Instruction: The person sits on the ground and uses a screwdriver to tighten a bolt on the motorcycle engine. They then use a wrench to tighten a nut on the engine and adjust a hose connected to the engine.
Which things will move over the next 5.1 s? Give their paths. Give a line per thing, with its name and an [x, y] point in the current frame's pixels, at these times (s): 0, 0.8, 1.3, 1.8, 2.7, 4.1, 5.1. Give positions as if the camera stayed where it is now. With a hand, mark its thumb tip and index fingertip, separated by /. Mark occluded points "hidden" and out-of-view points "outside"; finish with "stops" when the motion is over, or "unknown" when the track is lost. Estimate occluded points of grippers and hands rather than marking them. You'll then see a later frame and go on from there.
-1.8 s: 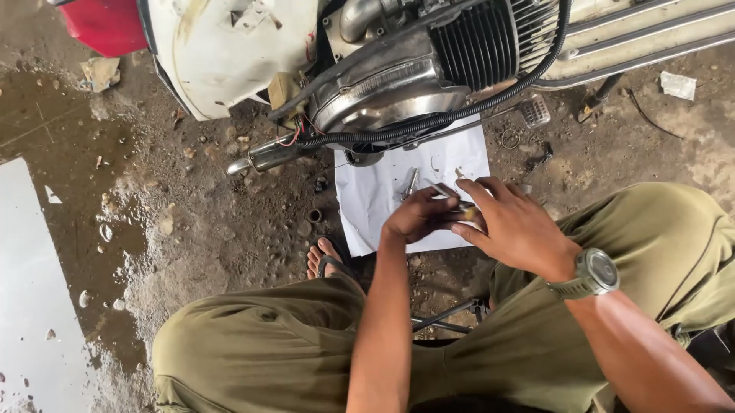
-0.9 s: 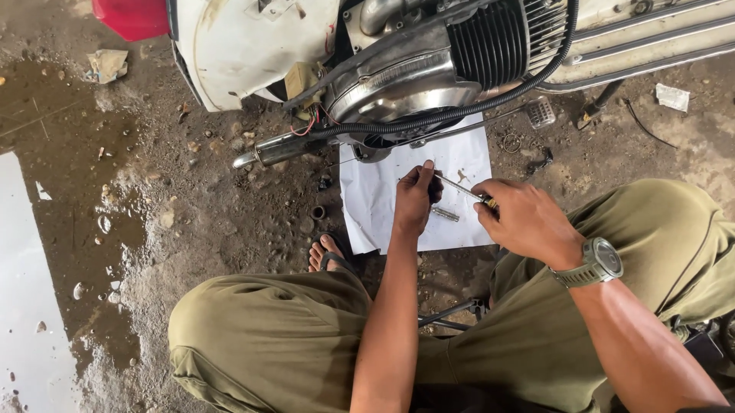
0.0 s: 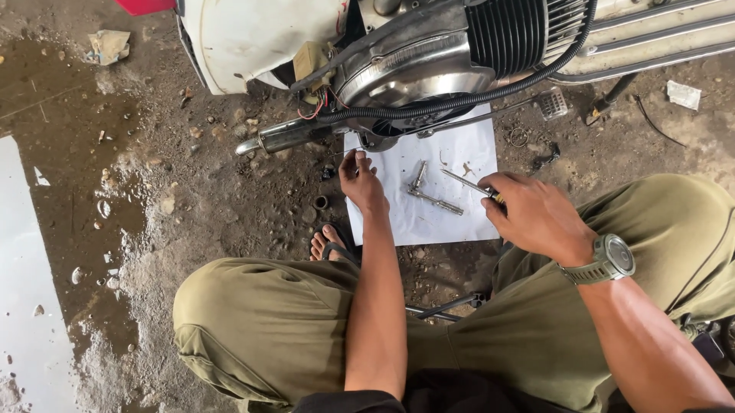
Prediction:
left hand: [359, 153]/[355, 153] [355, 151]/[355, 151] [358, 164]/[370, 169] [362, 170]/[372, 170] [294, 134]/[307, 120] [317, 118]/[333, 106] [327, 119]/[342, 106]
right hand: [485, 196]/[485, 182] [490, 199]/[489, 184] [484, 200]/[480, 186] [483, 202]/[479, 185] [484, 206]/[479, 194] stops

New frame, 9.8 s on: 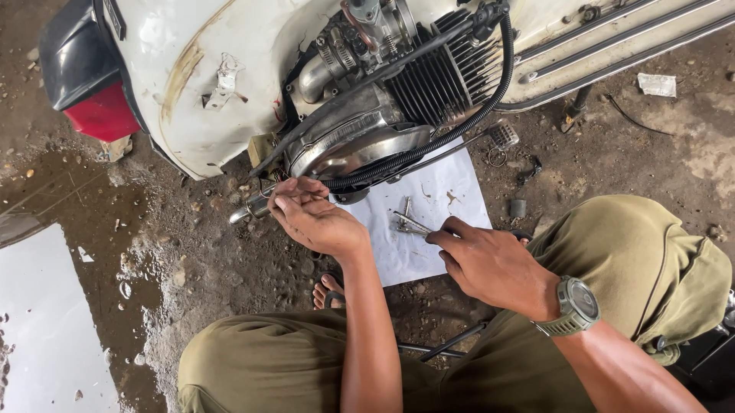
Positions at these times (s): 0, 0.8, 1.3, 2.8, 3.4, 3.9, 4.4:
left hand: [279, 203]/[289, 190] [279, 203]/[288, 191] [276, 207]/[287, 192] [284, 164]/[294, 120] [235, 143]/[264, 71] [244, 166]/[275, 104] [247, 167]/[280, 103]

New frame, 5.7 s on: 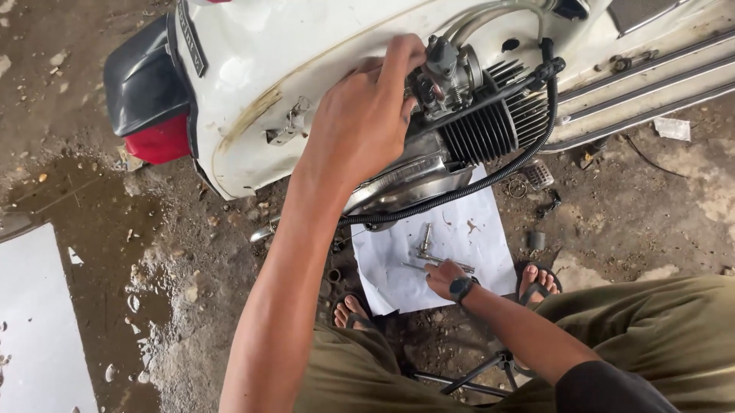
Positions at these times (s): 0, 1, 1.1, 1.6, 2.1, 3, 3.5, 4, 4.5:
right hand: [432, 279]/[438, 284] [439, 303]/[434, 298] [438, 302]/[432, 294] [443, 306]/[433, 298] [438, 303]/[434, 297] [524, 128]/[569, 54] [540, 109]/[549, 65] [542, 86]/[537, 65] [549, 91]/[542, 66]

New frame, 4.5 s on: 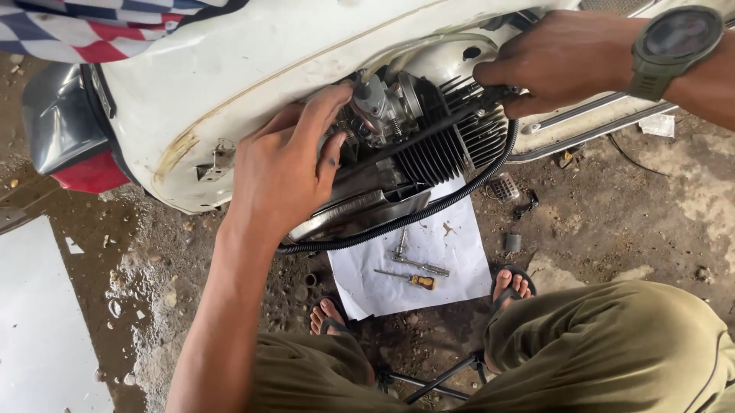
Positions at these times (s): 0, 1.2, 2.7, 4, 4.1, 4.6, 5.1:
black spark plug lead with cap: [388, 150] [391, 311] stops
metal spark plug socket wrench: hidden hidden hidden [539, 114] [527, 126] [517, 127] [514, 125]
left hand: [336, 136]/[343, 93] [428, 240]/[441, 219] [644, 268]/[646, 244] [555, 83]/[554, 41] [547, 100]/[558, 44] [512, 92]/[535, 82] [504, 105]/[521, 84]
right hand: [507, 106]/[501, 78] [527, 263]/[528, 250] [669, 335]/[666, 324] [537, 133]/[537, 140] [527, 139]/[530, 149] [520, 155]/[510, 151] [541, 114]/[535, 145]

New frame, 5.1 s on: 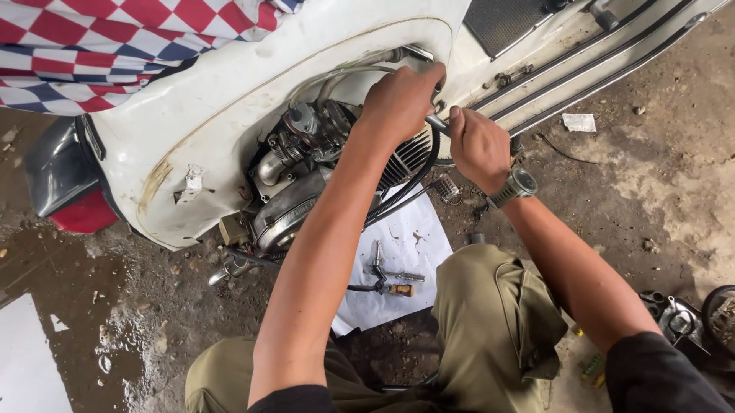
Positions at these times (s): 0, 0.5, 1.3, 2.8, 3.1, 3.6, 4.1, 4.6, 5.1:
metal spark plug socket wrench: [436, 123] [435, 121] [437, 122] [445, 136] [445, 136] [445, 136] [438, 129] [452, 120] [443, 127]
left hand: [423, 108]/[431, 89] [422, 104]/[432, 85] [423, 103]/[436, 83] [452, 61]/[443, 94] [453, 64]/[444, 96] [458, 66]/[444, 101] [459, 62]/[443, 93] [483, 58]/[462, 77] [459, 78]/[444, 93]
right hand: [455, 111]/[459, 137] [459, 109]/[456, 127] [474, 116]/[484, 103] [436, 136]/[464, 164] [436, 135]/[463, 166] [437, 135]/[461, 170] [451, 128]/[460, 158] [455, 126]/[469, 147] [446, 134]/[465, 152]

